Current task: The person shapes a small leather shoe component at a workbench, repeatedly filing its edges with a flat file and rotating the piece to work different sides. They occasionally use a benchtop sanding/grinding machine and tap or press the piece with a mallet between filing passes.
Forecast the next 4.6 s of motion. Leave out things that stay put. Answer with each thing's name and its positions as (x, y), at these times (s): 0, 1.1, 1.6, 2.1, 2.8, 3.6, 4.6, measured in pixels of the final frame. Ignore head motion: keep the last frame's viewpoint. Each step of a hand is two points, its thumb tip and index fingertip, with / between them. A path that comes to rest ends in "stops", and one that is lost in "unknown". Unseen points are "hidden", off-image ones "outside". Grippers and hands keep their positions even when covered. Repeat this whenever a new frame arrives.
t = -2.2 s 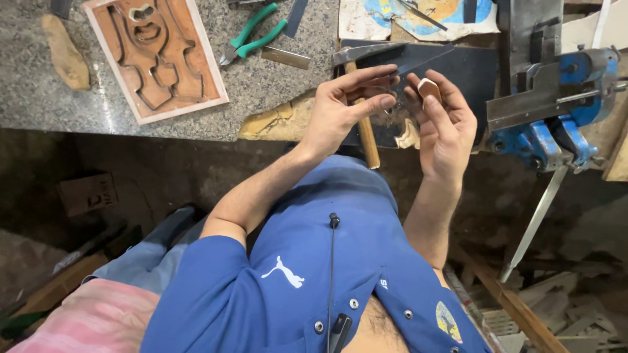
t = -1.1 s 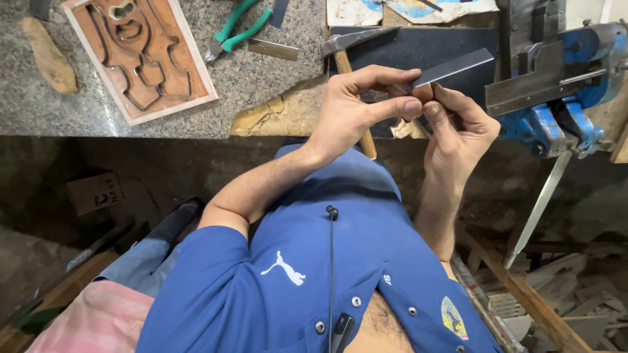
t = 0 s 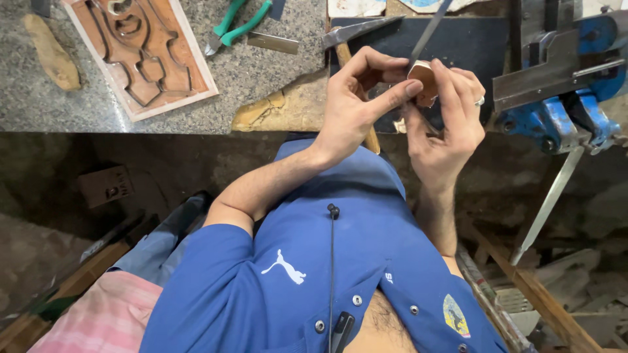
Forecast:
bent steel strip: (420, 47) (424, 119) (426, 134) (428, 140) (426, 125) (411, 88) hidden
small brown and white template block: (423, 81) (432, 122) (436, 135) (438, 136) (436, 126) (419, 85) hidden
long steel lever of the bending machine: (548, 204) (548, 204) (548, 204) (548, 204) (548, 204) (548, 204) (506, 220)
left hand: (409, 91)/(403, 68) (397, 118)/(416, 103) (393, 134)/(412, 125) (388, 136)/(412, 124) (385, 127)/(409, 123) (390, 87)/(411, 86) outside
right hand: (406, 97)/(436, 64) (421, 119)/(437, 104) (423, 134)/(435, 116) (428, 132)/(437, 114) (428, 128)/(434, 108) (422, 94)/(424, 70) (511, 270)/(520, 283)

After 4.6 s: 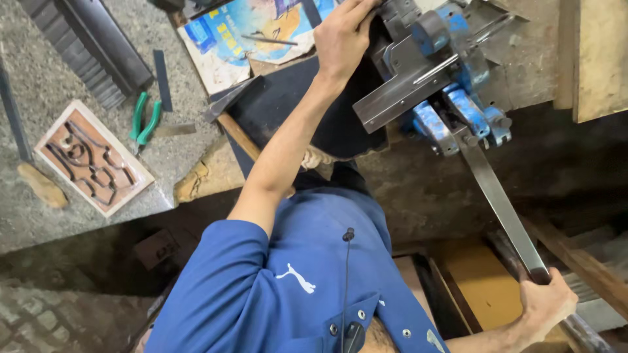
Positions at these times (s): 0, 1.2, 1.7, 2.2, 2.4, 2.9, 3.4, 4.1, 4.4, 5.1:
bent steel strip: hidden hidden outside outside (387, 29) (279, 149) (228, 117) (247, 142) (245, 146) (248, 157)
small brown and white template block: hidden hidden (305, 124) (305, 124) (305, 124) (305, 124) (316, 118) (292, 143) (289, 151) (307, 154)
long steel lever of the bending machine: (503, 208) (495, 199) (500, 202) (500, 189) (494, 181) (475, 208) stops
left hand: (375, 8)/outside (370, 7)/outside outside outside (374, 20)/(382, 16) (286, 159)/(285, 136) (224, 132)/(230, 110) (239, 160)/(236, 138) (242, 167)/(235, 147) (243, 175)/(233, 157)
right hand: (520, 264)/(535, 278) (507, 247)/(526, 251) (504, 247)/(519, 247) (500, 240)/(513, 242) (492, 216)/(522, 207) (316, 163)/(311, 158) (310, 119)/(301, 96) (267, 172)/(270, 151) (254, 176)/(250, 165) (251, 186)/(257, 173)

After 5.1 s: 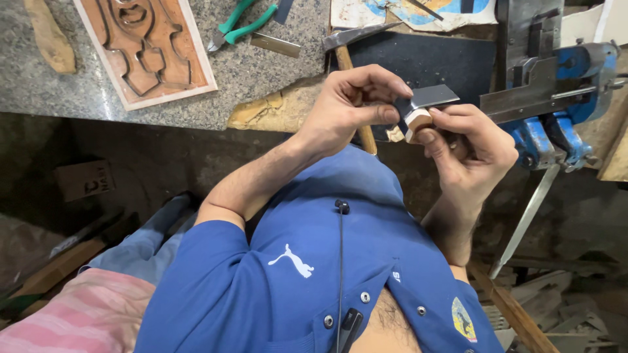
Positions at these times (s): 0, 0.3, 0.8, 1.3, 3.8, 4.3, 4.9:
bent steel strip: (420, 98) (419, 96) (418, 101) (427, 120) hidden hidden (519, 38)
small brown and white template block: (418, 124) (418, 117) (413, 120) (418, 134) (418, 103) stops
long steel lever of the bending machine: (524, 222) (524, 222) (524, 222) (524, 222) (483, 237) (478, 224) (527, 221)
left hand: (395, 115)/(402, 92) (398, 115)/(406, 78) (396, 119)/(401, 91) (404, 128)/(413, 107) unknown
right hand: (417, 127)/(433, 116) (418, 124)/(431, 118) (418, 120)/(426, 116) (426, 138)/(432, 133) (480, 277)/(491, 281) (472, 264)/(484, 270) (490, 180)/(500, 177)

